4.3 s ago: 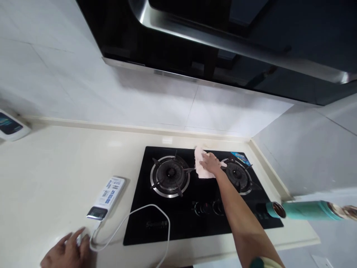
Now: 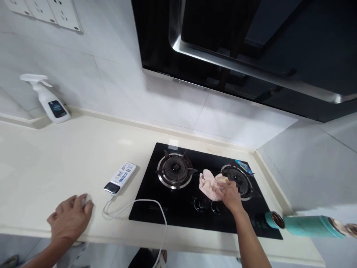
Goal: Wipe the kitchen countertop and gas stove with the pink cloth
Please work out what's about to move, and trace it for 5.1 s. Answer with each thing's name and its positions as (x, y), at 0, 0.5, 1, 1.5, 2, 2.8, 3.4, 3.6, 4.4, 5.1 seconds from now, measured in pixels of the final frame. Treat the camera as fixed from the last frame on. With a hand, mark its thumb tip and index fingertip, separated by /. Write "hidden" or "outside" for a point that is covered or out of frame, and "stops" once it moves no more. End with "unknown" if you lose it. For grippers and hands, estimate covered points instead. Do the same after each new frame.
pink cloth: (212, 185) (211, 185) (207, 168) (194, 155) (203, 161) (172, 146) (162, 147) (170, 146) (206, 157) (203, 170)
right hand: (215, 189)/(217, 185) (203, 188)/(201, 178) (203, 159)/(205, 159) (185, 154)/(183, 150) (196, 155)/(197, 153) (168, 147)/(169, 144) (157, 154)/(154, 147) (168, 150)/(169, 143) (204, 156)/(207, 153) (198, 173)/(201, 167)

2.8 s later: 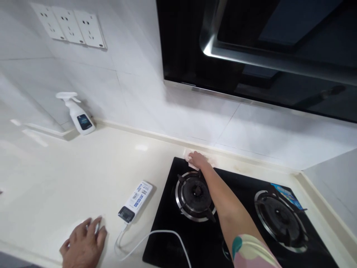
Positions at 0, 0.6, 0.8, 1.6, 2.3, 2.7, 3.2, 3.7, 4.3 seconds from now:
pink cloth: (192, 161) (181, 162) (190, 160) (233, 176) (232, 194) (218, 214) (209, 241) (191, 250) (212, 257)
right hand: (188, 162)/(189, 157) (176, 170)/(173, 161) (188, 165)/(189, 157) (232, 175)/(235, 171) (225, 198)/(229, 190) (212, 217)/(216, 208) (203, 236)/(210, 226) outside/(186, 245) (195, 261)/(196, 247)

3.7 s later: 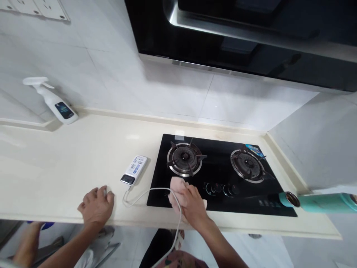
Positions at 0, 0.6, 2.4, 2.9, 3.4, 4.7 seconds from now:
pink cloth: (182, 194) (198, 196) (260, 210) (236, 218) (186, 212) (239, 255)
right hand: (181, 206)/(178, 192) (186, 200)/(186, 193) (262, 200)/(261, 194) (235, 219)/(236, 214) (179, 224)/(179, 217) (258, 243)/(259, 247)

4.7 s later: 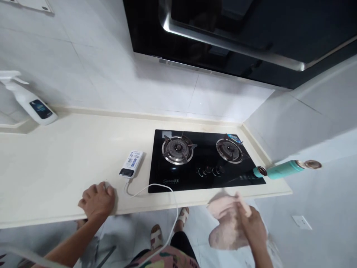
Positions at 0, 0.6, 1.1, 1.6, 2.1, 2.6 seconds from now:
pink cloth: (228, 219) (220, 189) (205, 193) (194, 185) (163, 172) (157, 187)
right hand: (240, 205)/(242, 210) (224, 191)/(223, 186) (192, 198)/(199, 186) (180, 185)/(186, 176) (151, 175)/(152, 163) (139, 207)/(140, 190)

